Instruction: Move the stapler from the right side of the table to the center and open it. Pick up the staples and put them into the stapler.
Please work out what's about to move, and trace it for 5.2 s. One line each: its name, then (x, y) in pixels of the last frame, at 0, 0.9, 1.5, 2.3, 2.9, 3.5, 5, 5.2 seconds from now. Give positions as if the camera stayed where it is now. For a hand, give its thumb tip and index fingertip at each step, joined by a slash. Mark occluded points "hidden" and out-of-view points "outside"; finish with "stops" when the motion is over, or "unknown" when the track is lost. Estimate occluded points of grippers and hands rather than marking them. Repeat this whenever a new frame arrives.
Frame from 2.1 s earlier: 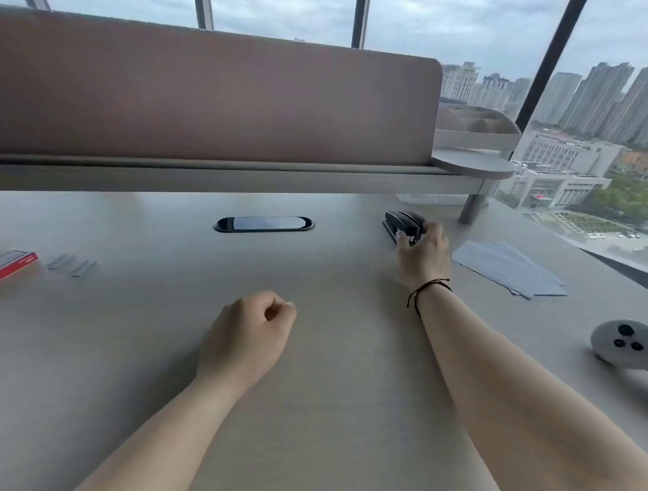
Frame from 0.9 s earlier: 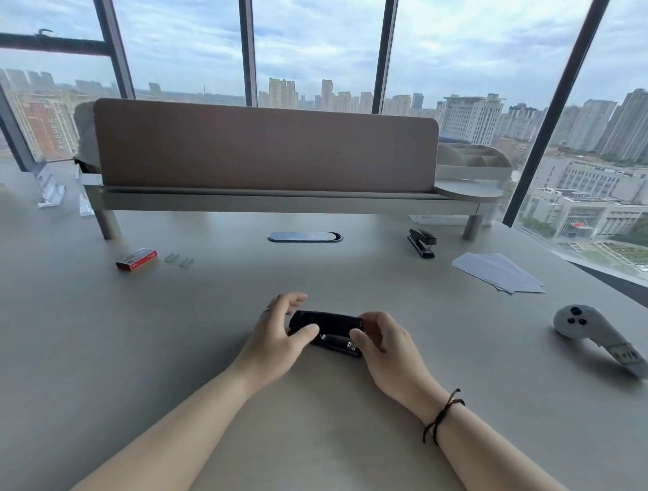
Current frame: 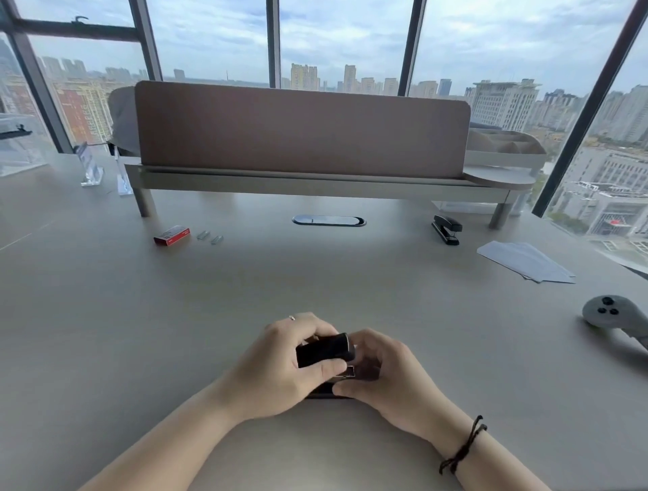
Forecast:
black stapler: (325, 364) (273, 376) (280, 383) stops
silver strip of staples: (217, 240) (217, 240) (217, 240) (217, 240) (212, 243) (219, 251) (320, 343) (319, 342)
left hand: (344, 363)/(342, 346) (203, 393)/(206, 372) (219, 302)/(221, 300) (203, 259)/(204, 260) (204, 256)/(204, 256) (200, 257)/(201, 256) (303, 344)/(308, 338) (304, 345)/(309, 341)
right hand: (335, 389)/(336, 352) (336, 387)/(336, 371) (297, 312)/(303, 318) (210, 245)/(227, 230) (209, 242)/(219, 231) (225, 249)/(225, 252) (326, 356)/(330, 338) (326, 352)/(327, 344)

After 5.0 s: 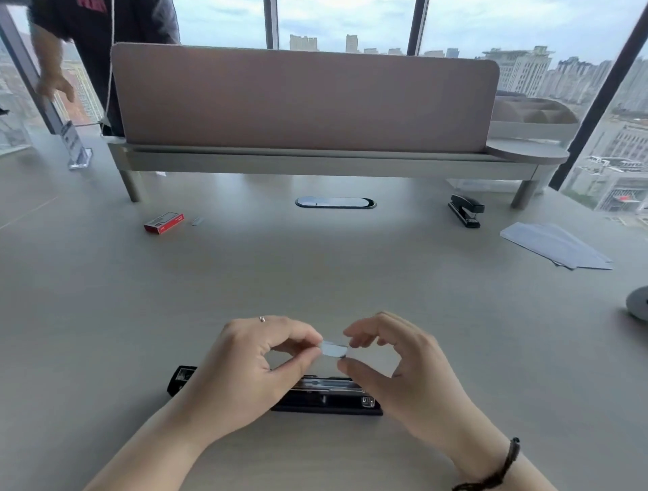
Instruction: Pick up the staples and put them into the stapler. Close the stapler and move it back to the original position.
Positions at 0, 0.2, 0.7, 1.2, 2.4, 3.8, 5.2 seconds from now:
black stapler: (289, 394) (289, 394) (289, 394) (289, 394) (291, 392) (294, 384) (327, 381)
silver strip of staples: (333, 349) (332, 349) (324, 380) (318, 380) (319, 383) hidden hidden
left hand: (313, 353)/(320, 346) (314, 353)/(321, 350) (320, 387)/(315, 376) (319, 391)/(314, 380) (302, 402)/(293, 391) (250, 395)/(270, 361) (332, 399)/(336, 367)
right hand: (341, 365)/(345, 345) (340, 361)/(342, 352) (334, 389)/(338, 381) (331, 387)/(331, 381) (335, 405)/(339, 378) (331, 408)/(350, 397) (345, 393)/(354, 370)

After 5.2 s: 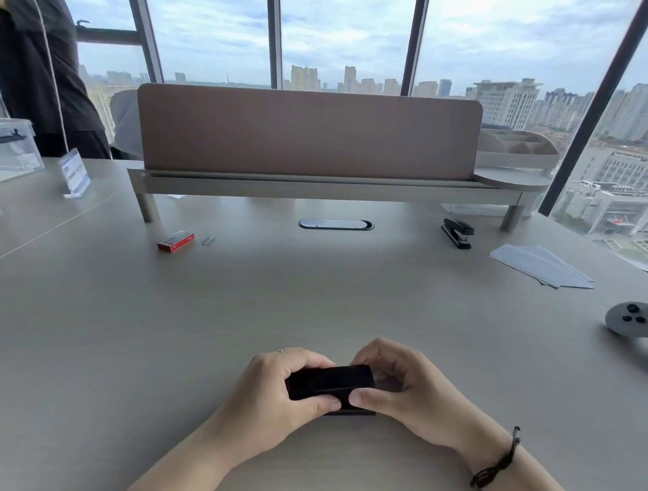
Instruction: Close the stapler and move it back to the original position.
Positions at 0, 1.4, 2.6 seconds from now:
black stapler: (330, 388) (331, 382) (365, 334)
left hand: (335, 403)/(339, 373) (326, 380)/(334, 358) (361, 368)/(367, 310)
right hand: (347, 395)/(354, 375) (363, 390)/(336, 375) (380, 366)/(369, 320)

